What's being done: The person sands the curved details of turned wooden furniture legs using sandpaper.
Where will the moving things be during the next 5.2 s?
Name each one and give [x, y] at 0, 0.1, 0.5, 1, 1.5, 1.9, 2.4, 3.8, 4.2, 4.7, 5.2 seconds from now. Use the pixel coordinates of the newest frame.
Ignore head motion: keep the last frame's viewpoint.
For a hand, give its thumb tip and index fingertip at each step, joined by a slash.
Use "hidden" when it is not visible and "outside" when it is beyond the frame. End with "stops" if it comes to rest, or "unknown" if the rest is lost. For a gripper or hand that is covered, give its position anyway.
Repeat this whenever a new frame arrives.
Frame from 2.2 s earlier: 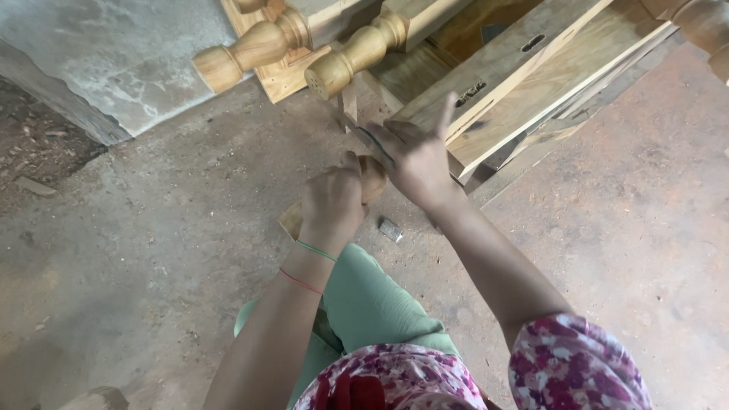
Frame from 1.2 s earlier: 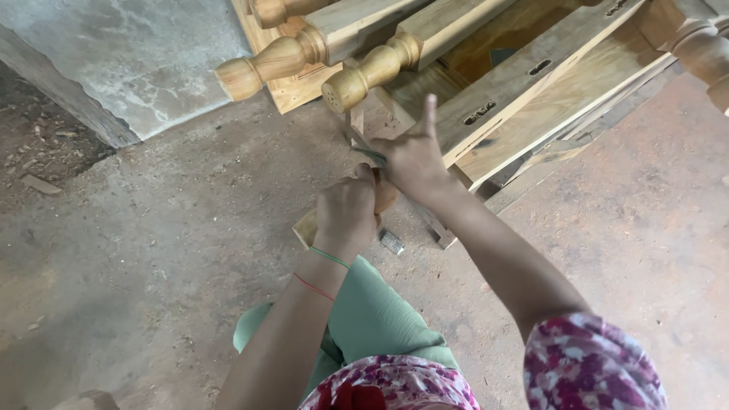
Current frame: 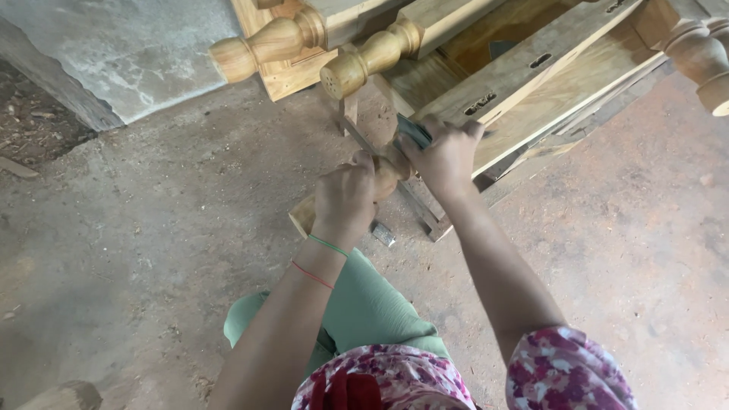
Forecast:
folded gray sandpaper: [413, 132] [413, 135] [365, 125] [363, 131] [377, 127] [380, 131] [399, 143] [458, 137] [443, 116] [468, 147] [439, 166]
left hand: [362, 196]/[359, 166] [367, 203]/[357, 170] [370, 204]/[357, 170] [370, 206]/[356, 170] [363, 203]/[352, 172] [367, 203]/[355, 172] [369, 201]/[359, 167] [312, 219]/[315, 186] [299, 217]/[304, 187] [332, 244]/[339, 192] [370, 214]/[352, 179]
right hand: [406, 133]/[418, 125] [409, 138]/[419, 128] [380, 149]/[384, 135] [381, 136]/[382, 136] [394, 126]/[394, 129] [399, 131]/[398, 134] [403, 154]/[406, 147] [448, 133]/[465, 148] [434, 110]/[447, 99] [462, 141]/[462, 136] [415, 163]/[441, 138]

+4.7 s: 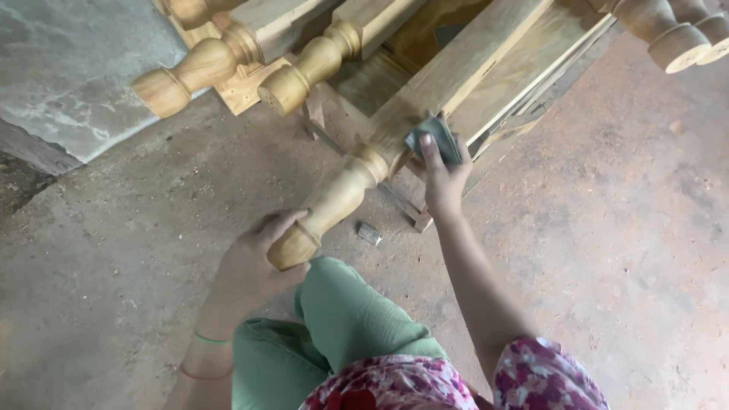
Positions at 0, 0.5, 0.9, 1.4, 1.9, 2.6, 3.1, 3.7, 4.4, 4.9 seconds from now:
turned wooden furniture leg: [418, 105] [417, 113] [413, 115] [410, 112] [415, 112] [435, 101] stops
folded gray sandpaper: [434, 141] [407, 165] [363, 132] [382, 137] [392, 151] [359, 141] [376, 146] [377, 131] [385, 145] [384, 152]
left hand: [305, 266]/[305, 211] [344, 226]/[319, 194] [342, 220]/[323, 193] [338, 214]/[322, 184] [344, 217]/[326, 190] [339, 221]/[324, 192] [342, 225]/[323, 192] stops
right hand: [427, 136]/[426, 131] [383, 165]/[405, 136] [359, 138]/[358, 117] [378, 138]/[376, 126] [379, 153]/[388, 135] [355, 146]/[361, 121] [372, 151]/[375, 135] [371, 136]/[382, 116] [379, 146]/[387, 129] [373, 151]/[384, 132]

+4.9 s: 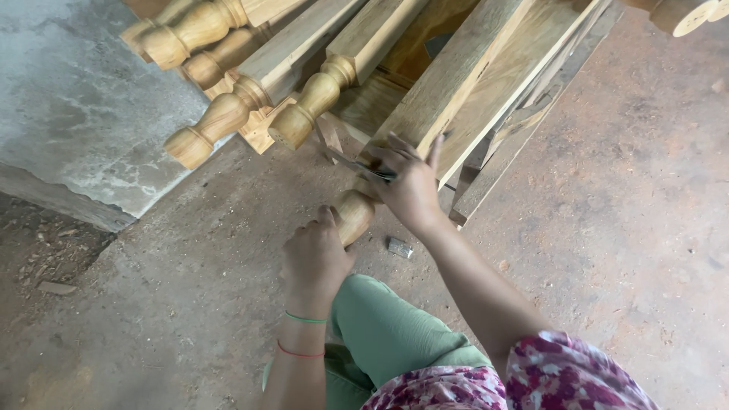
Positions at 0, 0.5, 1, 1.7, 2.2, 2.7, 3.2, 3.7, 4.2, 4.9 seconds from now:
turned wooden furniture leg: [417, 117] [415, 118] [413, 120] [413, 118] [413, 115] [410, 122] [405, 136] stops
folded gray sandpaper: [376, 173] [383, 178] [345, 171] [350, 176] [360, 163] [424, 175] [386, 208] [350, 188] [355, 182] [380, 197]
left hand: [350, 247]/[326, 218] [351, 243]/[326, 218] [353, 245]/[327, 217] [352, 244]/[326, 220] [351, 243]/[325, 212] [365, 237]/[345, 183] [364, 239]/[331, 192] [346, 249]/[321, 229] stops
right hand: [365, 174]/[372, 155] [372, 176]/[380, 169] [355, 170]/[353, 149] [358, 174]/[359, 160] [360, 162]/[360, 151] [402, 172]/[416, 178] [394, 204]/[395, 204] [366, 172]/[351, 177] [348, 187]/[349, 168] [402, 191]/[379, 180]

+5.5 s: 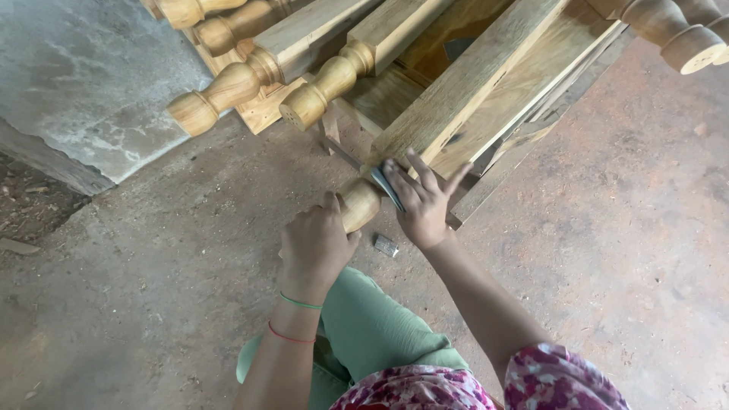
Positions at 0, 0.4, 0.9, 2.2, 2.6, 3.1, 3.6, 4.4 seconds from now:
folded gray sandpaper: [387, 188] [399, 183] [381, 179] [356, 161] [382, 188] [382, 169] [374, 159] [346, 147]
right hand: [395, 177]/[386, 164] [406, 187]/[400, 172] [371, 180]/[366, 167] [362, 177]/[345, 150] [383, 188]/[370, 173] [372, 172]/[387, 161] [376, 168]/[380, 159] [367, 146]/[362, 138]

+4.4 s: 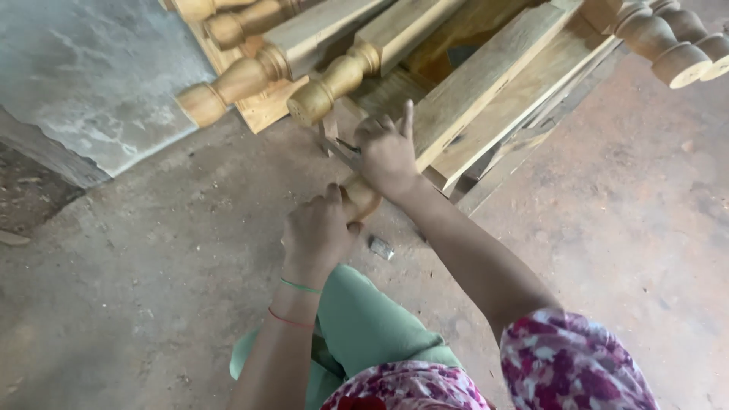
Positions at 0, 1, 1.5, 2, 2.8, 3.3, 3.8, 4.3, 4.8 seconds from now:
folded gray sandpaper: [350, 146] [441, 156] [438, 183] [388, 199] [383, 193] [389, 186] [386, 174] [398, 186] [402, 208]
left hand: [358, 227]/[336, 196] [301, 259]/[310, 211] [308, 262]/[317, 196] [348, 233]/[332, 182] [349, 228]/[336, 198] [352, 226]/[339, 195] [354, 218]/[347, 191] [353, 223]/[344, 189] [350, 223]/[340, 188]
right hand: [370, 145]/[366, 137] [435, 153]/[434, 148] [429, 183]/[442, 162] [400, 205]/[400, 194] [391, 197]/[386, 186] [393, 187]/[392, 173] [388, 180]/[392, 165] [403, 188]/[406, 172] [403, 206]/[401, 195]

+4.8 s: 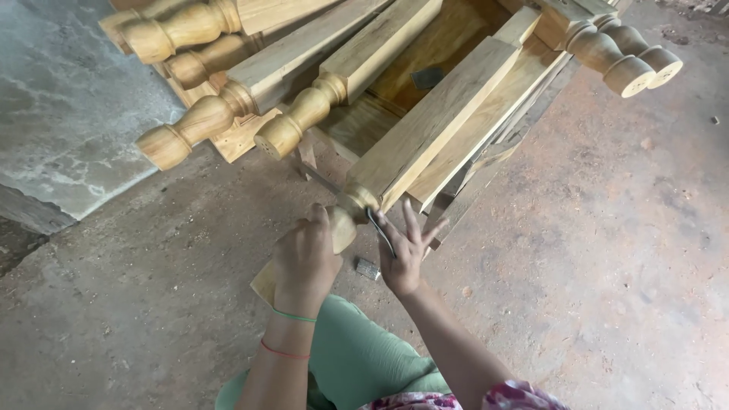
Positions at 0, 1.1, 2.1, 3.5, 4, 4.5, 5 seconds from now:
folded gray sandpaper: [380, 231] [327, 177] [319, 176] [367, 228] [351, 212] [371, 268] [366, 307]
left hand: [330, 251]/[317, 216] [329, 242]/[319, 222] [332, 248]/[319, 220] [334, 251]/[318, 219] [332, 253]/[316, 219] [330, 246]/[315, 213] [351, 217]/[340, 203]
right hand: [382, 229]/[379, 219] [340, 173]/[319, 161] [343, 185]/[326, 196] [373, 223]/[373, 214] [373, 216]/[355, 194] [372, 275]/[367, 259] [362, 311]/[355, 298]

